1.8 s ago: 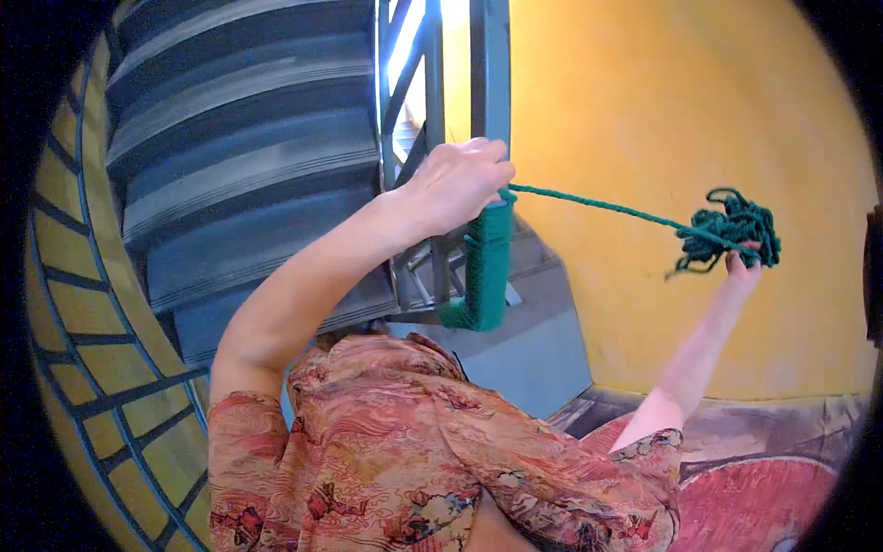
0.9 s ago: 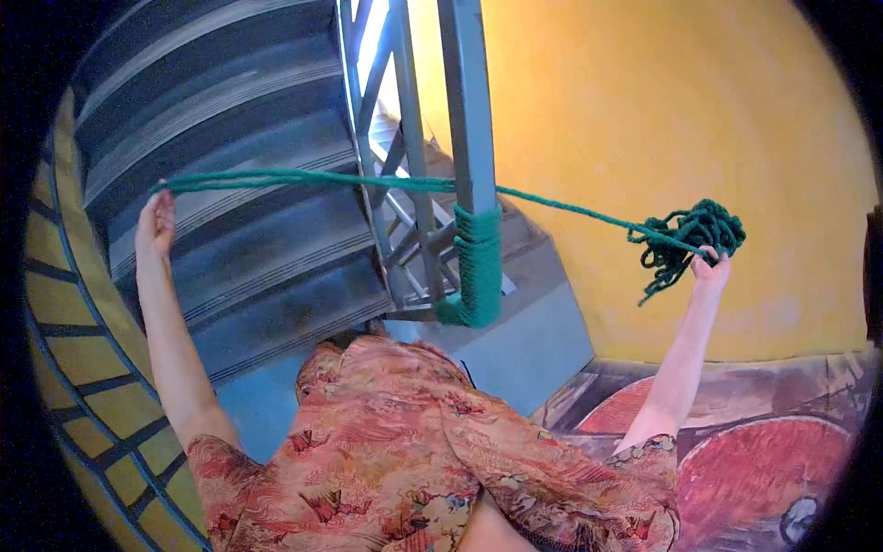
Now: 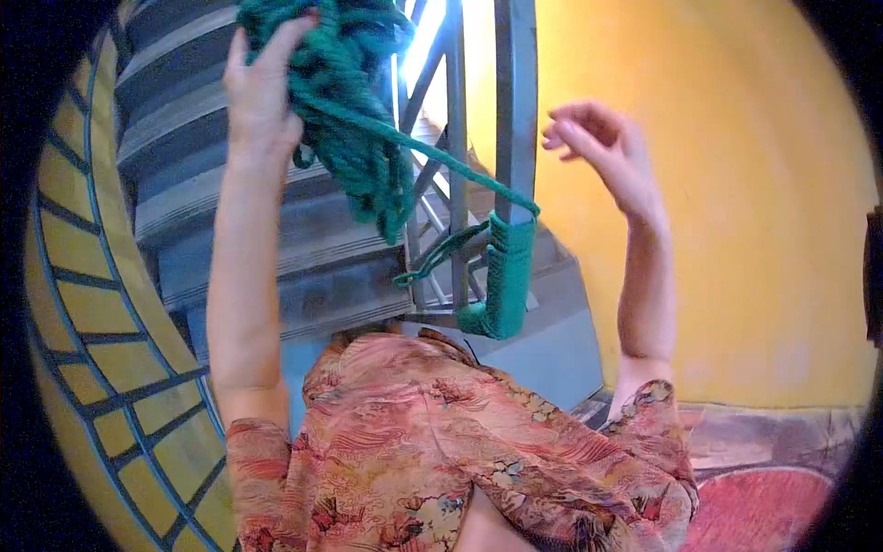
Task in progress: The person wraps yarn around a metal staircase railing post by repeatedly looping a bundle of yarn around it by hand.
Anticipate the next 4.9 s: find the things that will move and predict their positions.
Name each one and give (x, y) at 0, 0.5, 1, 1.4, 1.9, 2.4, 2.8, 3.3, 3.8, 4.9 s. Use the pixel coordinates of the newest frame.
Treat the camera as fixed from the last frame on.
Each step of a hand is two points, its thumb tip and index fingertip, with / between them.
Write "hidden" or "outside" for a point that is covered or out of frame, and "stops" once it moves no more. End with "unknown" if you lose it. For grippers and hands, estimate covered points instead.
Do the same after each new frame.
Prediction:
green yarn bundle: (338, 83) (181, 117) (124, 188) (241, 95) (436, 96) (453, 155) (630, 8) (141, 140) (439, 117) (180, 96)
left hand: (290, 21)/(280, 9) (132, 77)/(136, 62) (93, 169)/(91, 168) (234, 81)/(225, 59) (449, 57)/(429, 48) (461, 128)/(473, 82) (505, 34)/outside (134, 97)/(130, 98) (440, 31)/(419, 54) (172, 36)/(184, 42)
right hand: (562, 126)/(553, 115) (487, 240)/(477, 230) (646, 161)/(646, 171) (320, 34)/(308, 30) (516, 102)/(533, 73) (507, 114)/(494, 105) outside (607, 48)/(570, 32) (498, 104)/(455, 89) outside

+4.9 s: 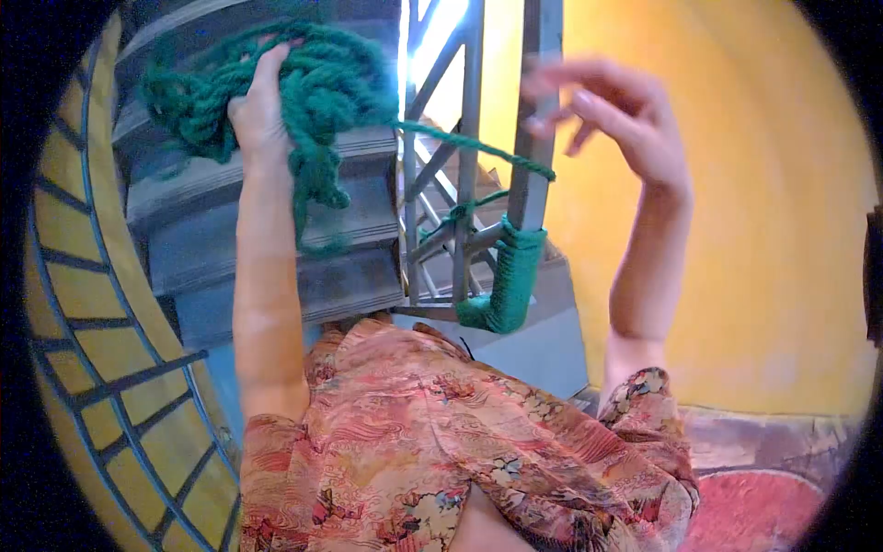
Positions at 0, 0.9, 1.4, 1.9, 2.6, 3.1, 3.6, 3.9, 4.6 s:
green yarn bundle: (283, 99) (333, 229) (355, 226) (334, 173) (393, 154) (465, 124) (470, 126) (582, 162) (223, 158)
left hand: (283, 41)/(285, 46) (319, 186)/(320, 178) (371, 188)/(366, 180) (385, 162)/(355, 102) (441, 140)/(445, 132) (490, 88)/(488, 78) (479, 66)/(487, 77) (498, 154)/(495, 144) (186, 150)/(191, 137)
right hand: (573, 87)/(544, 67) (482, 236)/(474, 229) (651, 140)/(642, 132) unknown

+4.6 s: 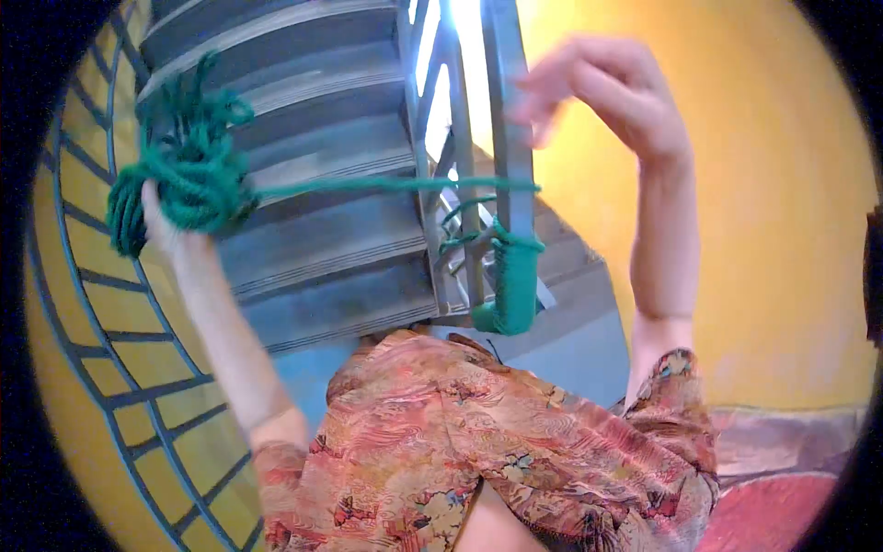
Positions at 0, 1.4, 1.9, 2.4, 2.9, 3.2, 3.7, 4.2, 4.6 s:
green yarn bundle: (190, 172) (427, 139) (460, 162) (823, 327) hidden hidden (759, 551) (807, 405) hidden
left hand: (152, 170)/(160, 158) (398, 161)/(392, 108) (431, 126)/(432, 85) (390, 251)/(394, 243) (578, 397)/(629, 353) (515, 405)/(543, 394) (484, 397)/(493, 394) (525, 314)/(619, 199) unknown
right hand: (560, 69)/(521, 82) (477, 122)/(453, 73) (492, 156)/(477, 144) (831, 324)/(833, 314) unknown

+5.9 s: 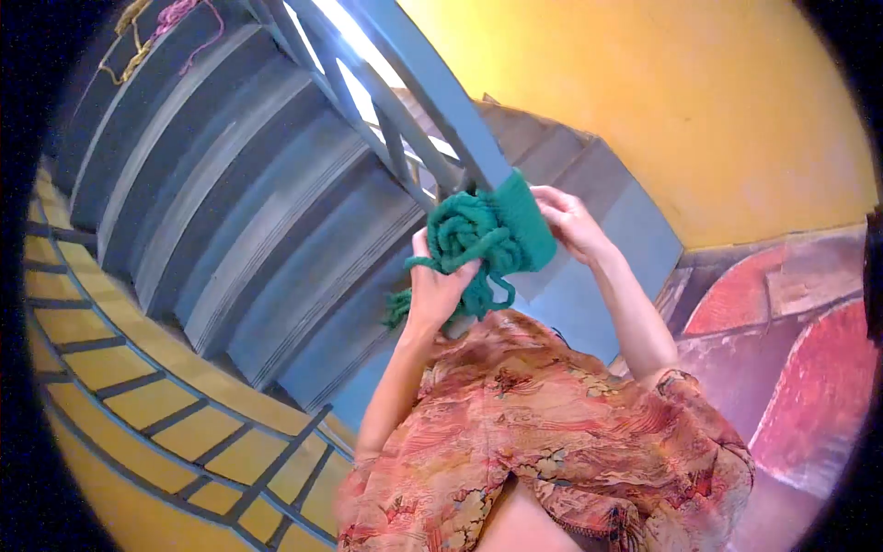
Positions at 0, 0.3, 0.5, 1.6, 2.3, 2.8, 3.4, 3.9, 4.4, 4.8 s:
green yarn bundle: (469, 241) (483, 249) (495, 232) (488, 185) (252, 115) (243, 218) (240, 281) (306, 280) (393, 274) (456, 244)
left hand: (475, 250)/(452, 219) (478, 217)/(476, 207) (492, 217)/(489, 198) (449, 213)/(450, 209) (186, 4)/outside (100, 192)/(109, 152) (208, 276)/(207, 241) (301, 271)/(285, 253) (399, 273)/(384, 225) (448, 231)/(457, 219)
right hand: (535, 200)/(523, 194) (504, 216)/(484, 197) (502, 215)/(480, 187) (497, 201)/(493, 172) outside (535, 100)/(515, 85) (540, 160)/(494, 99) (547, 110)/(537, 103) (480, 260)/(449, 249) (508, 206)/(495, 207)

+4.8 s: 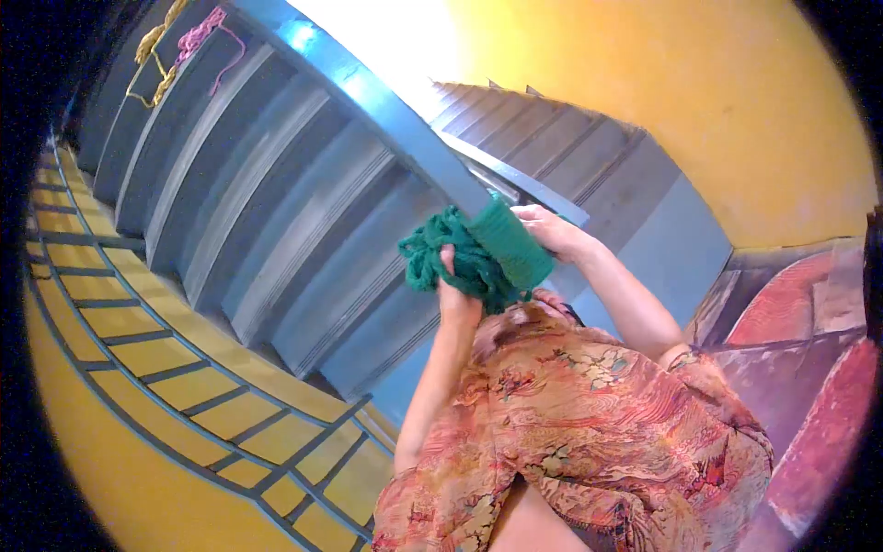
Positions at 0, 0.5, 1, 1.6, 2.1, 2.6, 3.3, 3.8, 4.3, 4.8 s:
green yarn bundle: (455, 255) (485, 235) (508, 206) (518, 188) (222, 239) (370, 294) (486, 272) (537, 34) (387, 276) (499, 270)
left hand: (444, 244)/(459, 231) (496, 241)/(489, 224) (504, 205)/(513, 193) (480, 236)/(481, 229) (312, 223)/(239, 207) (362, 285)/(346, 276) (464, 241)/(437, 216) (416, 224)/(252, 182) (354, 254)/(364, 247) (469, 233)/(487, 226)
right hand: (504, 218)/(494, 218) (516, 218)/(507, 194) (514, 228)/(534, 166) (517, 203)/(531, 169) (402, 348)/(254, 193) (506, 228)/(496, 225) (494, 235)/(489, 227) outside (550, 170)/(538, 174) (506, 233)/(480, 240)

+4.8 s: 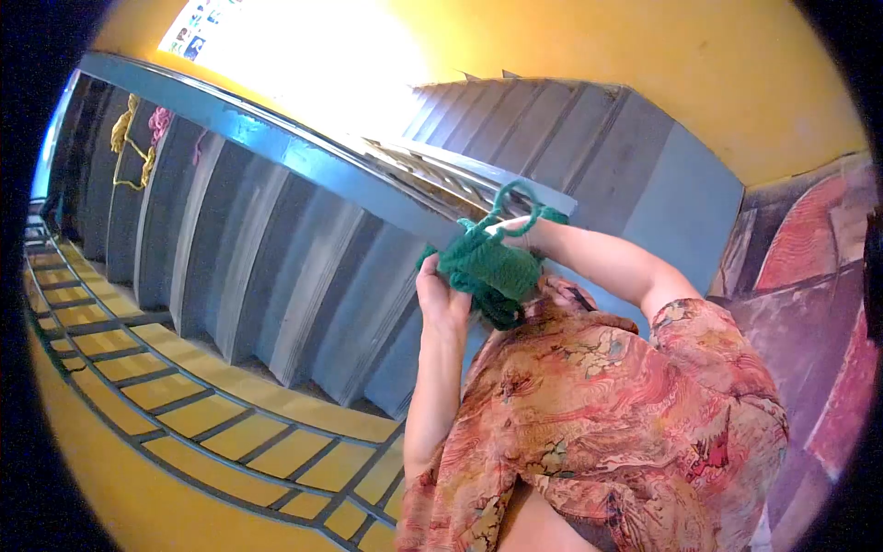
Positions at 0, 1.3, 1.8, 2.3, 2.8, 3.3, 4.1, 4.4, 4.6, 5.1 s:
green yarn bundle: (476, 276) (264, 406) (332, 466) (316, 398) (360, 348) (454, 263) (476, 101) (133, 279) (220, 361) (397, 323)
left hand: (439, 246)/(453, 235) (196, 437)/(197, 419) (277, 469)/(282, 462) (293, 406)/(254, 356) (389, 360)/(374, 343) (434, 250)/(428, 241) (389, 378)/(381, 364) (293, 347)/(216, 343) (229, 383)/(215, 355) (364, 325)/(357, 299)
right hand: (480, 235)/(459, 246) (309, 139)/(278, 114) (537, 233)/(508, 235) (238, 427)/(209, 429) (473, 212)/(472, 219) (467, 260)/(462, 267) (477, 76)/(451, 56) (137, 245)/(118, 241) (263, 372)/(245, 372) (495, 217)/(478, 211)

